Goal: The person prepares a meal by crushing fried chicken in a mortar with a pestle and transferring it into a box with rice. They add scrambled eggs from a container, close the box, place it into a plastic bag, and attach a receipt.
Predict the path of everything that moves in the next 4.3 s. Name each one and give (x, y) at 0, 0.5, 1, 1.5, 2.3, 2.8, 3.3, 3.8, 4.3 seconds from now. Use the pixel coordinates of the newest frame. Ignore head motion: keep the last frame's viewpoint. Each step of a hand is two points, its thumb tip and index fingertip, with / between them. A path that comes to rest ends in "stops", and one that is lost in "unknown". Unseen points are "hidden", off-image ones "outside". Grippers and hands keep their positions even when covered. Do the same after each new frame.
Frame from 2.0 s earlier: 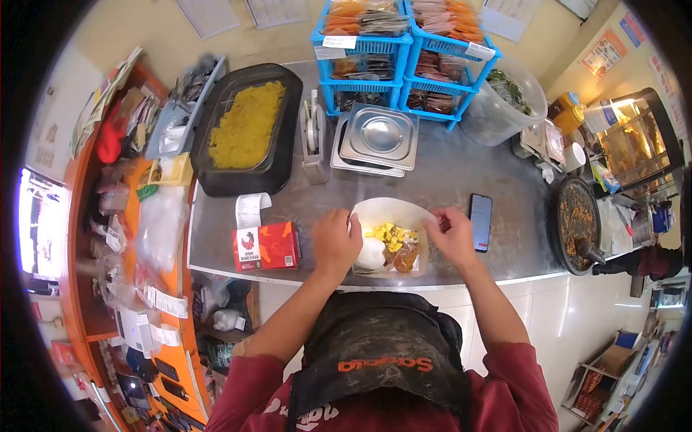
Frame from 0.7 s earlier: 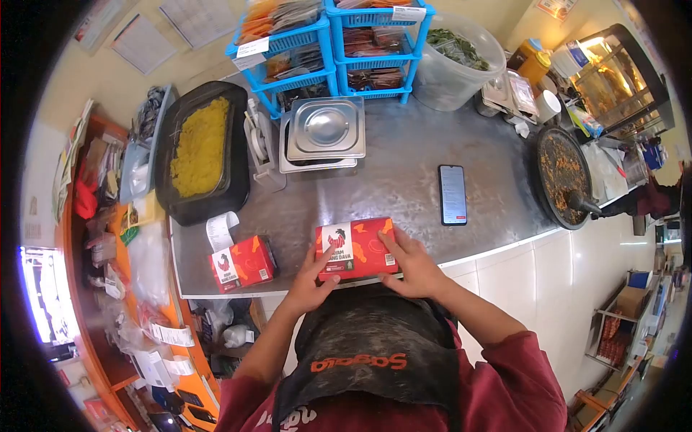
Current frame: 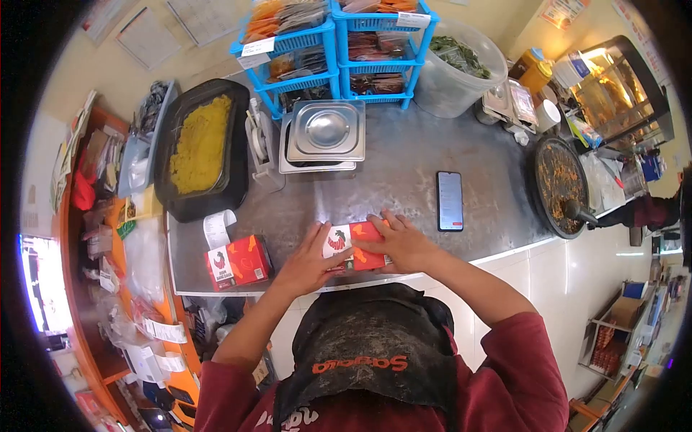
red takeaway meal box: (356, 247) (305, 254) (188, 253) (188, 253) (340, 258) (275, 311) (206, 291) (185, 292) (185, 292)
large clear plastic bag: (145, 259) (145, 259) (145, 259) (145, 259) (145, 259) (145, 259) (145, 259) (143, 265) (122, 266)
left hand: (341, 277)/(350, 248) (340, 276)/(340, 244) (251, 187)/(262, 188) (270, 187)/(269, 194) (357, 266)/(345, 230) (299, 300)/(302, 270) (225, 288)/(227, 260) (161, 315)/(160, 309) (133, 310)/(140, 297)
right hand: (380, 273)/(356, 239) (356, 272)/(347, 233) (255, 159)/(266, 147) (282, 216)/(289, 212) (356, 279)/(355, 275) (324, 317)/(325, 281) (226, 264)/(221, 239) (122, 284)/(120, 279) (86, 284)/(92, 285)

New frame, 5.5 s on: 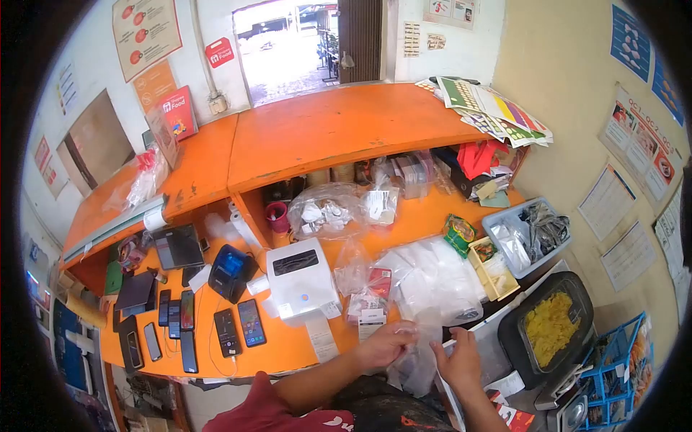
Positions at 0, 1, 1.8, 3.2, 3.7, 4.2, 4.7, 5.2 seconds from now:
red takeaway meal box: (512, 417) (512, 417) (512, 417) (456, 359) (490, 348) (492, 354) (487, 353) (491, 360)
large clear plastic bag: (419, 351) (433, 326) (436, 372) (450, 354) (487, 379) (484, 388) (470, 364) (479, 363)
left hand: (415, 336)/(419, 328) (390, 293)/(390, 285) (417, 356)/(424, 343) (455, 323)/(458, 325) (469, 316)/(474, 302) (468, 363)/(476, 365) (444, 368)/(443, 373) (501, 329)/(503, 310)
right hand: (440, 341)/(451, 341) (476, 383)/(490, 373) (482, 406)/(484, 398) (451, 373)/(476, 346) (471, 355)/(494, 343) (473, 363)/(512, 349) (468, 378)/(485, 363) (493, 429)/(527, 402)

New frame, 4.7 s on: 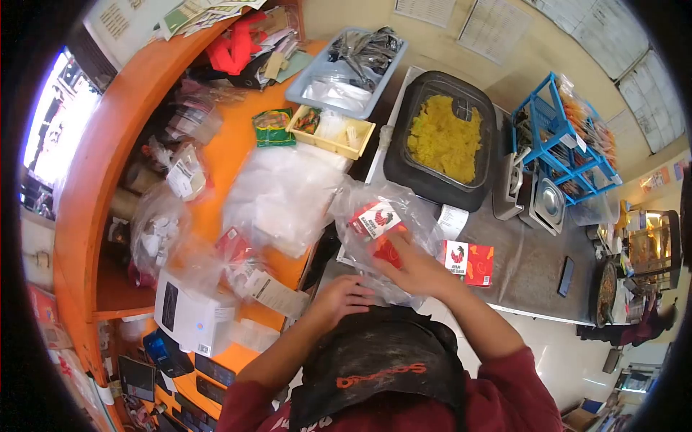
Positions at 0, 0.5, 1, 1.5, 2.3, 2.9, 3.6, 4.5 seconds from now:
red takeaway meal box: (467, 262) (469, 259) (386, 220) (384, 240) stops
clear disposable plastic gloves: hidden hidden hidden hidden (349, 92) (348, 86) (351, 51) (406, 128)
left hand: (356, 277)/(363, 277) (371, 196)/(356, 175) (368, 186)/(369, 184) (361, 168)/(365, 183) (343, 95)/(348, 88) (340, 80)/(342, 80) (335, 48)/(344, 46) (370, 142)/(381, 140)
right hand: (385, 274)/(393, 239) (471, 288)/(482, 239) (381, 266)/(424, 199) (374, 273)/(390, 224) (481, 262)/(482, 265) (497, 240)/(497, 229) (376, 72)/(380, 55) (441, 129)/(434, 129)

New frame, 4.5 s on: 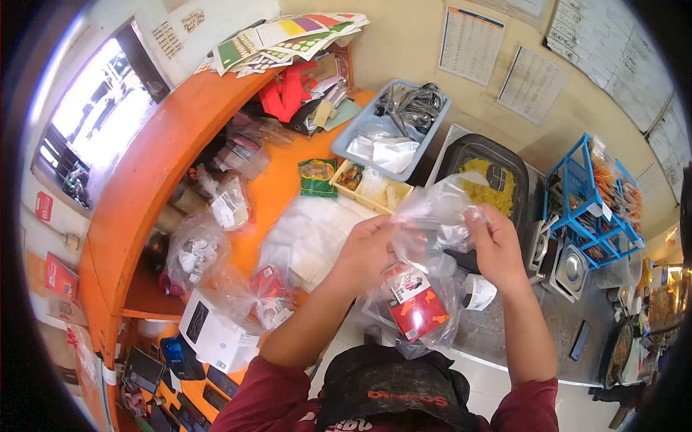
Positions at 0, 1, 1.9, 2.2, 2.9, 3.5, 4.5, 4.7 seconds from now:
red takeaway meal box: (414, 302) (408, 302) (419, 304) (420, 302) (409, 328) (393, 308) (416, 305) (422, 316)
large clear plastic bag: (413, 306) (407, 300) (418, 300) (420, 305) (415, 324) (396, 312) (432, 310) (435, 316)
left hand: (402, 226)/(412, 224) (404, 284)/(398, 273) (375, 253)/(368, 246) (376, 294)/(378, 285) (372, 333)/(386, 315) (345, 325)/(359, 288) (394, 318)/(370, 299) (397, 326)/(376, 303)
right hand: (466, 220)/(460, 218) (414, 279)/(408, 280) (418, 359)/(428, 340) (437, 351)/(435, 335) (397, 336)/(406, 315) (394, 322)/(392, 294) (424, 324)/(422, 323) (436, 330)/(435, 320)

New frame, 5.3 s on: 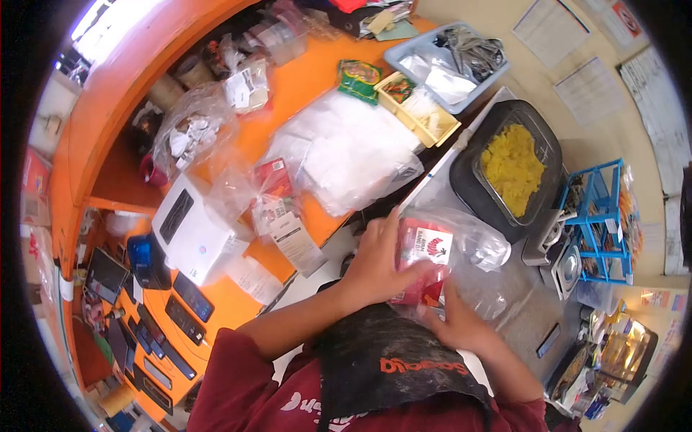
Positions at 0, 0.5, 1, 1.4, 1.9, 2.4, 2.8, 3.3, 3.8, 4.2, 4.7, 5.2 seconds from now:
red takeaway meal box: (423, 262) (462, 291) (459, 295) (452, 277) (447, 283) (446, 274) (446, 265) (454, 264) (441, 248) (435, 267) (442, 247) (444, 252)
large clear plastic bag: (449, 262) (464, 288) (459, 293) (478, 277) (453, 271) (462, 272) (458, 272) (452, 264) (450, 266) (446, 266) (453, 249) (456, 256)
left hand: (426, 258)/(409, 217) (487, 255)/(483, 247) (452, 298)/(476, 268) (427, 269)/(468, 205) (444, 258)/(447, 252) (451, 274)/(452, 255) (470, 322)/(481, 291) (411, 298)/(422, 266) (392, 252)/(410, 233) (433, 266)/(446, 249) (439, 257)/(443, 248) (436, 259)/(443, 251)
right hand: (421, 303)/(431, 294) (472, 350)/(481, 341) (449, 314)/(452, 304) (476, 354)/(514, 323) (454, 285)/(463, 282) (422, 290)/(457, 254) (437, 255)/(458, 235) (512, 247)/(492, 243) (436, 264)/(434, 236) (440, 246)/(423, 218) (435, 123)/(438, 124) (468, 113)/(464, 115)

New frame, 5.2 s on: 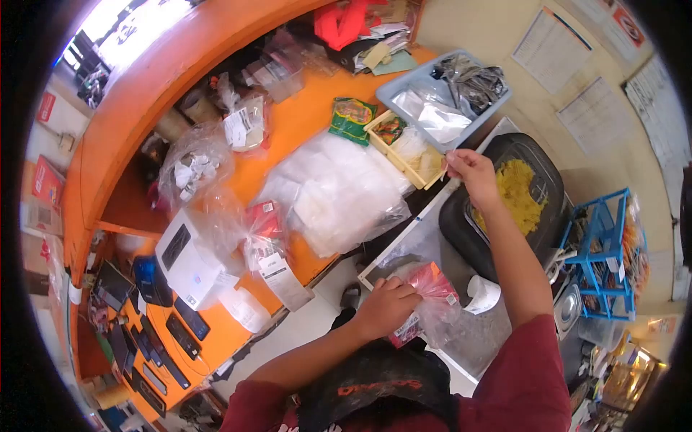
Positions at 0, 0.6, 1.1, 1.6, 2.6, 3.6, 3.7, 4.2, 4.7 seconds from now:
red takeaway meal box: (419, 300) (419, 311) (416, 312) (406, 309) (406, 309) (405, 310) (406, 310) (406, 310) (423, 297)
large clear plastic bag: (430, 306) (422, 321) (418, 309) (400, 307) (400, 307) (400, 310) (401, 311) (404, 311) (422, 298)
thin white zip tie: (444, 173) (432, 302) (445, 306) (405, 300) (401, 297) hidden hidden hidden hidden
left hand: (410, 307)/(418, 300) (413, 319)/(418, 312) (412, 306)/(413, 297) (401, 297)/(401, 292) (403, 297)/(398, 296) (398, 313)/(415, 288) (397, 315)/(415, 287) (403, 312)/(419, 294) (420, 298)/(431, 277)
right hand: (451, 158)/(449, 159) (442, 300)/(441, 300) (428, 311)/(426, 307) (410, 300)/(409, 303) (399, 305)/(401, 305) (412, 317)/(421, 302) (412, 317)/(420, 302) (411, 320)/(419, 307) (433, 300)/(443, 296)

